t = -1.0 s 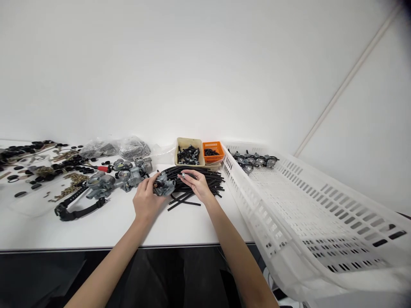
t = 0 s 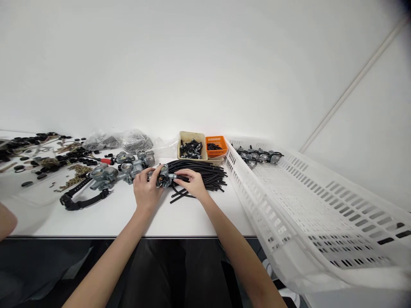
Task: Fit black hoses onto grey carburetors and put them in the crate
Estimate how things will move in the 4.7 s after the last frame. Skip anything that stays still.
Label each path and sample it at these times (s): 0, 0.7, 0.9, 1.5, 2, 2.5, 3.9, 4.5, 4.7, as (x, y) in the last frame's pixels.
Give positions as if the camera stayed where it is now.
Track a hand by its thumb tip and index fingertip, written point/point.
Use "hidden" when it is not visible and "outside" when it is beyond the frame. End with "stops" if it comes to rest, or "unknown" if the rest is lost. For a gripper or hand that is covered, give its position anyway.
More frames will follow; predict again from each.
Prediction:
grey carburetor: (163, 178) (165, 178) (164, 178) (165, 179) (162, 178) (163, 178) (168, 184) stops
left hand: (159, 180)/(160, 165) (160, 181)/(162, 166) (160, 181)/(163, 166) (163, 180)/(165, 168) (159, 182)/(159, 167) (163, 183)/(162, 167) (178, 186)/(162, 175) stops

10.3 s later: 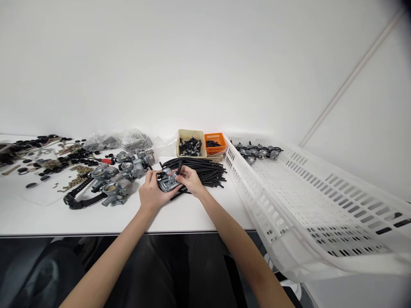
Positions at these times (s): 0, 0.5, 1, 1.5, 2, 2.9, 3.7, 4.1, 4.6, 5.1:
grey carburetor: (169, 181) (169, 182) (169, 181) (168, 182) (173, 189) (151, 176) stops
small metal cap with black rubber elbow: (179, 169) (179, 170) (179, 169) (177, 169) (175, 171) (137, 161) stops
black rubber hose: hidden hidden hidden hidden hidden (188, 177) (211, 165) (202, 169) (209, 168) (199, 172)
left hand: (180, 184)/(163, 173) (179, 184)/(162, 173) (179, 185)/(162, 173) (175, 185)/(167, 173) (169, 180)/(175, 173) (139, 169)/(150, 167) stops
right hand: (174, 178)/(174, 173) (173, 178)/(173, 173) (175, 177)/(172, 172) (175, 175)/(173, 172) (176, 179)/(170, 176) (179, 177)/(177, 177) (220, 171)/(227, 168) (190, 162)/(188, 155) (179, 168)/(179, 170) (172, 174)/(173, 175)

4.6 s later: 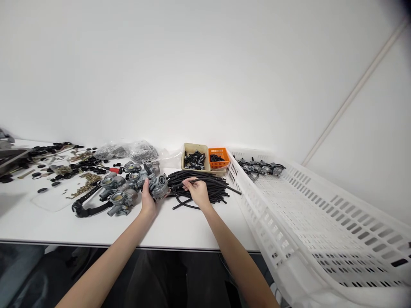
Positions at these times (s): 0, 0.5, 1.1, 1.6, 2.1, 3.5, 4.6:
black rubber hose: (213, 182) (203, 186) (199, 188) (198, 188) (200, 195) (200, 203) (201, 218)
right hand: (184, 181)/(184, 183) (177, 186)/(177, 188) (174, 189)/(173, 192) (173, 193)/(172, 194) (172, 195)/(170, 195) (171, 193)/(171, 195) (172, 191)/(177, 205)

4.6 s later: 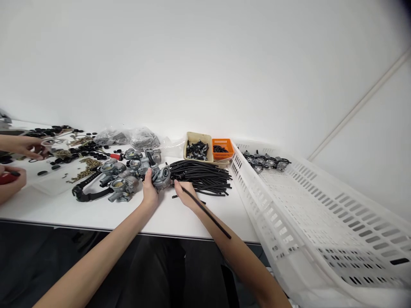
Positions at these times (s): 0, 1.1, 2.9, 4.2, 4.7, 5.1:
grey carburetor: (161, 177) hidden (169, 188) (171, 187) (173, 181) (157, 174)
small metal cap with black rubber elbow: (151, 160) hidden (171, 164) (172, 165) (170, 161) (157, 159)
black rubber hose: (203, 209) (203, 204) (161, 170) (153, 180) (164, 186) (173, 184)
right hand: (174, 181)/(178, 195) (172, 183)/(176, 189) (172, 196)/(173, 167) (176, 196)/(177, 163) (178, 186)/(179, 162) (178, 181)/(179, 178)

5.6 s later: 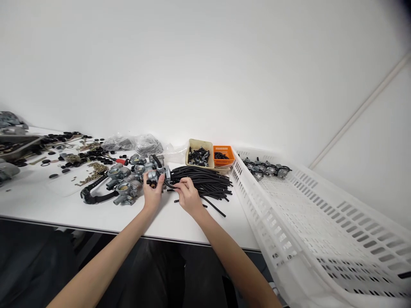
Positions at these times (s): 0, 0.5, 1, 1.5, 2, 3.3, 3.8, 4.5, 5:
grey carburetor: (158, 178) (163, 179) (166, 179) (169, 182) (176, 193) (178, 199) (178, 198) (178, 183) (184, 177)
small metal cap with black rubber elbow: (158, 163) (161, 163) (165, 163) (167, 165) (178, 171) (184, 179) (184, 178) (171, 167) (187, 158)
black rubber hose: (172, 187) (174, 189) (175, 187) (174, 189) (182, 200) (174, 204) (174, 204) (176, 190) (183, 181)
left hand: (163, 176)/(156, 173) (165, 176)/(162, 172) (167, 177)/(165, 172) (166, 176)/(168, 174) (172, 180)/(183, 186) (178, 184)/(184, 193) (177, 184)/(181, 193) (169, 177)/(177, 176) (166, 177)/(173, 172)
right hand: (177, 189)/(171, 186) (179, 188)/(171, 187) (176, 186)/(178, 187) (175, 186)/(180, 187) (189, 174)/(187, 169) (185, 179)/(183, 175) (185, 179)/(183, 176) (172, 195)/(187, 167) (179, 186)/(195, 166)

